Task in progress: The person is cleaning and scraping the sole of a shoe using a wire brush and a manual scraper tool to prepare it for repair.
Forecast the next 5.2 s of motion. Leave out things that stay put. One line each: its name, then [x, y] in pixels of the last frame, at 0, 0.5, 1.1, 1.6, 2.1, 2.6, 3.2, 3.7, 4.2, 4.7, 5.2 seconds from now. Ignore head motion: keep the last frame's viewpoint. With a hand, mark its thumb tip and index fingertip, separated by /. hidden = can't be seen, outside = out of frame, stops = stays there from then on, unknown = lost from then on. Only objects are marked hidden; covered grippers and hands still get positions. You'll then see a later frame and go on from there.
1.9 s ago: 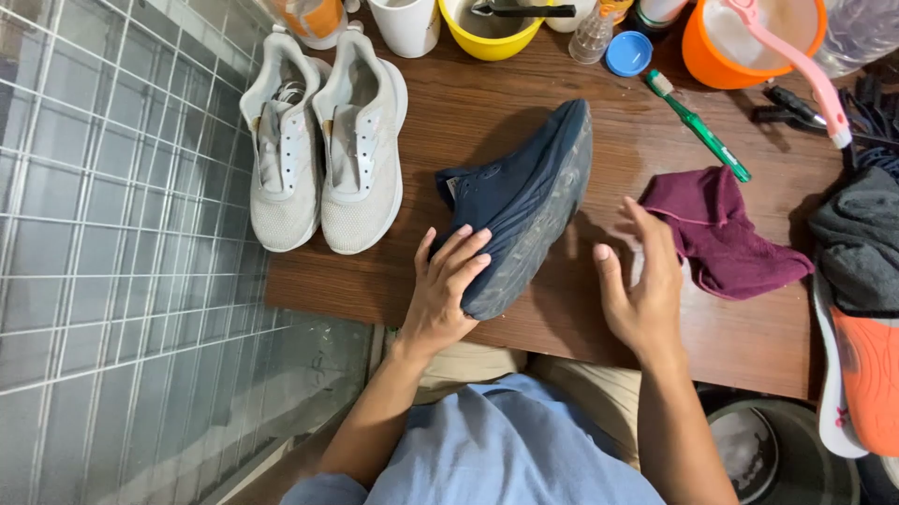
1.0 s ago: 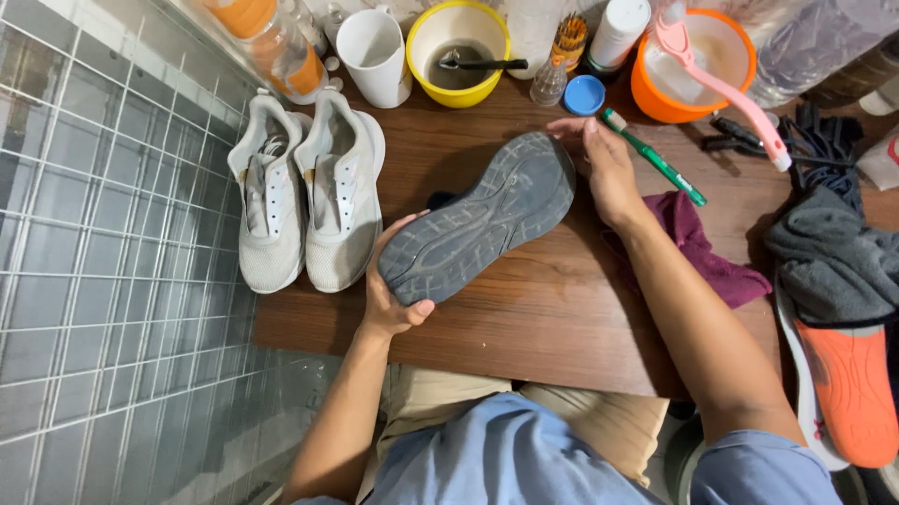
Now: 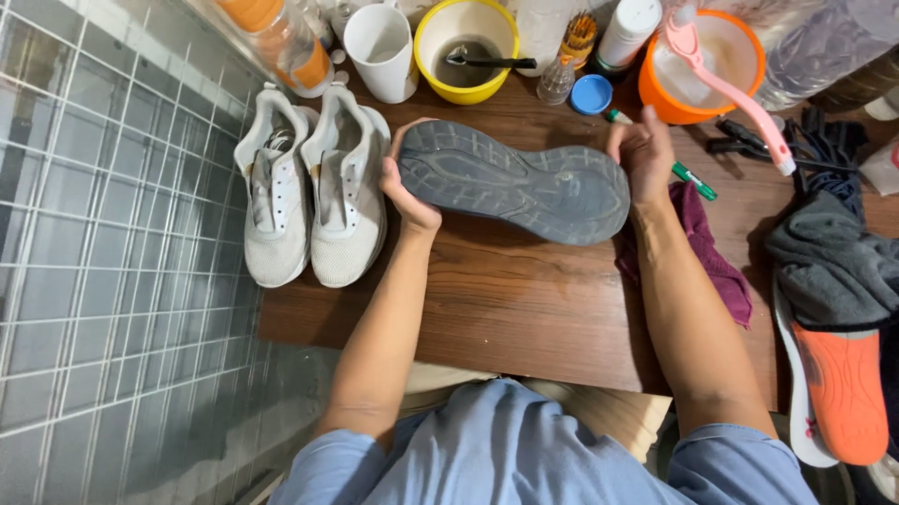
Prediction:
navy sneaker with gray sole: [511, 182] [492, 230] [490, 243] [495, 247] [483, 254] [463, 260] [460, 280] [484, 251] [530, 183] [534, 178] [534, 226]
black wire brush: [777, 157] [777, 157] [777, 157] [768, 164] [744, 171] [684, 194] [594, 168] [555, 156] [603, 228] [582, 250] [562, 265]
left hand: [387, 161]/[436, 120] [396, 132]/[456, 140] [437, 123]/[490, 149] [432, 126]/[480, 153] [438, 125]/[478, 165] [445, 120]/[474, 176] [492, 165]/[496, 203] [434, 112]/[484, 125] [398, 198]/[472, 186] [416, 290]/[429, 217] [425, 388]/[453, 261]
right hand: [652, 106]/[612, 165] [576, 138]/[583, 185] [723, 197]/[728, 178] [742, 172]/[750, 165] [732, 169]/[716, 151] [657, 184]/[651, 161] [570, 163]/[564, 155] [533, 203]/[524, 166] [536, 255]/[593, 181] [570, 253]/[546, 221] [637, 206]/[559, 186]

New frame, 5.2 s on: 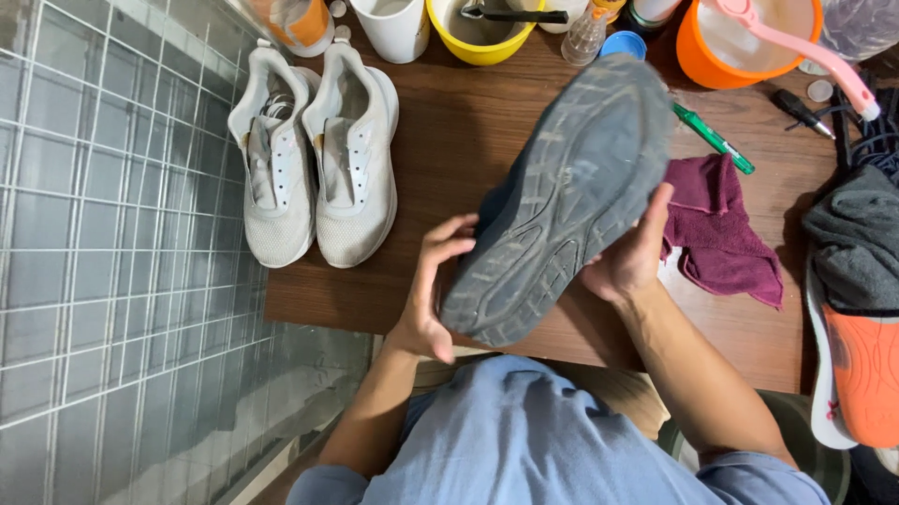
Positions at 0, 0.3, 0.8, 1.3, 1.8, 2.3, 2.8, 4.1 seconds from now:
navy sneaker with gray sole: [559, 203] [536, 216] [499, 236] [471, 234] [481, 235] [482, 241] stops
black wire brush: [585, 244] [572, 252] [553, 265] [606, 150] [575, 115] [568, 115] [560, 125] [552, 134]
left hand: [444, 378]/[471, 241] [467, 237]/[483, 181] [478, 201]/[483, 194] [464, 164]/[463, 180] [507, 130]/[502, 112] [493, 140]/[511, 114] [490, 147]/[509, 117] [489, 147]/[505, 117]
right hand: [674, 181]/[583, 157] [629, 184]/[559, 202] [570, 185]/[538, 210] [593, 145]/[576, 145] [552, 125]/[545, 125] [544, 119]/[551, 125] [533, 139]/[537, 134] [526, 150]/[529, 145]

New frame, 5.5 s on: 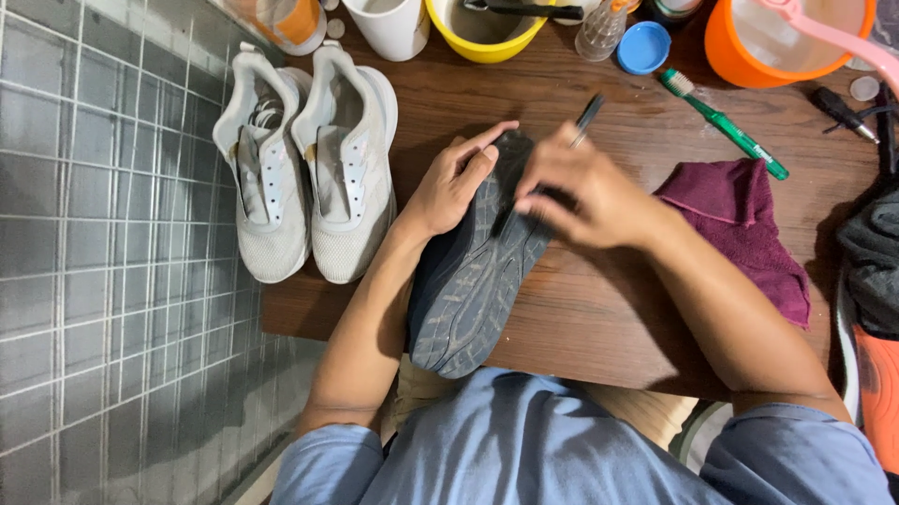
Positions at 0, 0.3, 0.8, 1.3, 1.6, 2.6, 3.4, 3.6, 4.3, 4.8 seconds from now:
black wire brush: [549, 166] [554, 171] [548, 174] [556, 150] [550, 176] [562, 143] [587, 136] [605, 128] [571, 123] [526, 169]
right hand: [519, 205]/[519, 204] [519, 214]/[523, 213] [514, 218]/[514, 218] [522, 180]/[527, 175] [513, 208]/[514, 204] [528, 159]/[535, 158] [558, 145]/[559, 143] [568, 146]/[573, 143] [527, 173]/[536, 161] [505, 226]/[505, 216]

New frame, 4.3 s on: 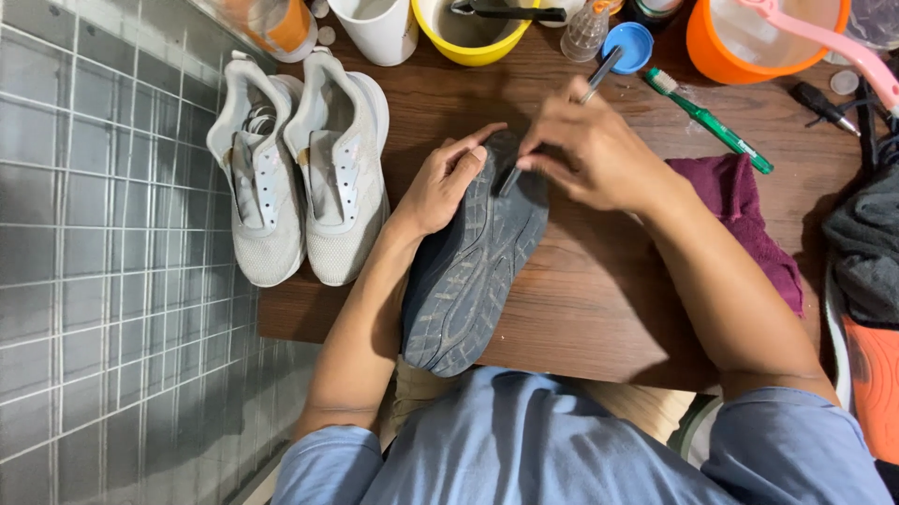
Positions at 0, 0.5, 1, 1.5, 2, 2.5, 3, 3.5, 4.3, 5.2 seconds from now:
black wire brush: [558, 122] [515, 168] [531, 143] [552, 141] [545, 169] [570, 152] [584, 152] [550, 194] [585, 121] [591, 147]
right hand: [517, 172]/[525, 160] [496, 224]/[497, 214] [497, 193]/[502, 190] [515, 191]/[522, 186] [508, 212]/[511, 211] [535, 182]/[539, 181] [543, 173]/[550, 177] [518, 223]/[523, 226] [545, 132]/[558, 132] [554, 160]/[563, 161]

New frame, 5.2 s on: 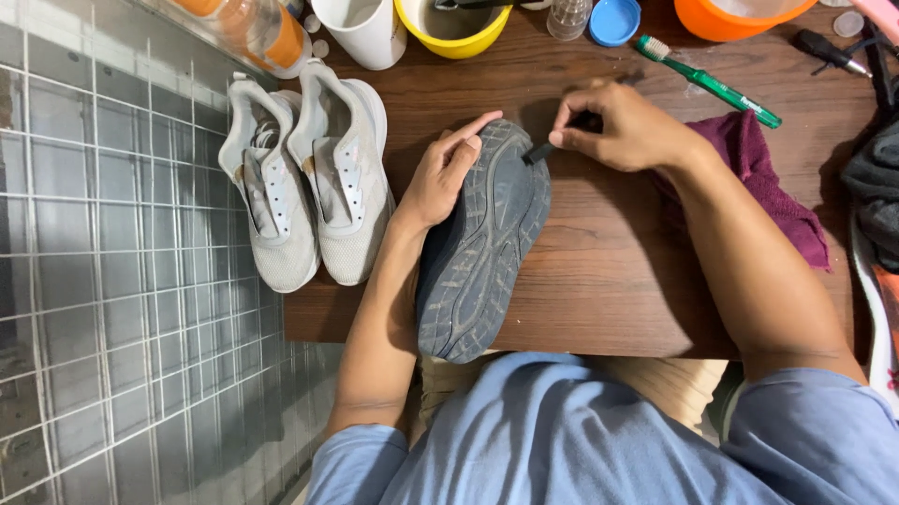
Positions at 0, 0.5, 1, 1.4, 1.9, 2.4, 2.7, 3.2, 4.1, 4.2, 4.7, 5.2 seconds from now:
black wire brush: [584, 122] [579, 113] [579, 102] [566, 145] [578, 164] [585, 178] [614, 157] [569, 191] [546, 197] [572, 154] [541, 180] [571, 101]
right hand: [549, 140]/[558, 140] [543, 138]/[552, 139] [544, 132]/[551, 130] [538, 188]/[545, 183] [549, 193]/[549, 196] [545, 202]/[550, 206] [564, 179]/[578, 179] [528, 222]/[533, 221] [508, 239]/[512, 231] [524, 192]/[538, 186] [508, 225]/[510, 221] [527, 129]/[537, 128]

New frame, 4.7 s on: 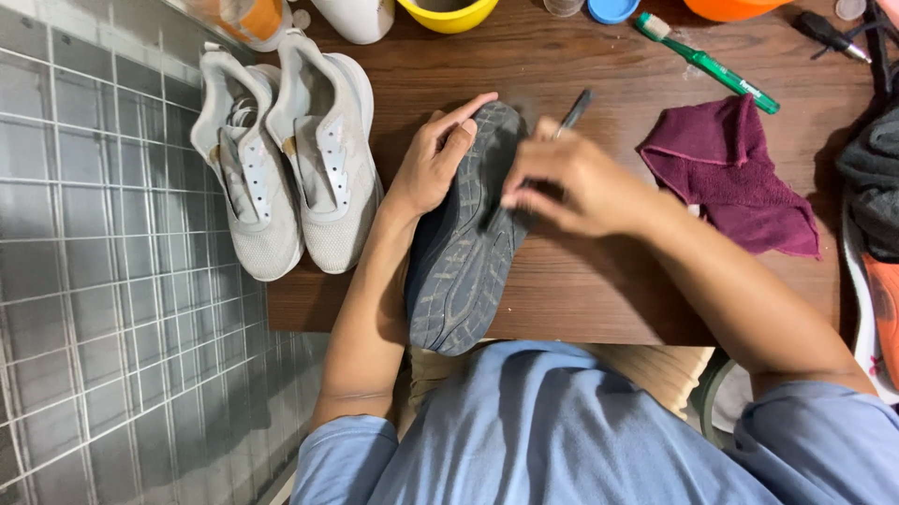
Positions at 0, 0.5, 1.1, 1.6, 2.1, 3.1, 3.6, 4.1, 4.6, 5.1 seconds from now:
black wire brush: [538, 164] [571, 81] [568, 70] [562, 89] [597, 83] [594, 88] [577, 132] [599, 115] [567, 157] [578, 148]
right hand: [503, 211]/[505, 207] [524, 110]/[535, 109] [528, 98]/[540, 95] [523, 114]/[533, 111] [550, 109]/[562, 114] [547, 112]/[558, 116] [542, 170]/[550, 172] [561, 149]/[568, 152] [530, 195]/[536, 202] [539, 184]/[542, 190]

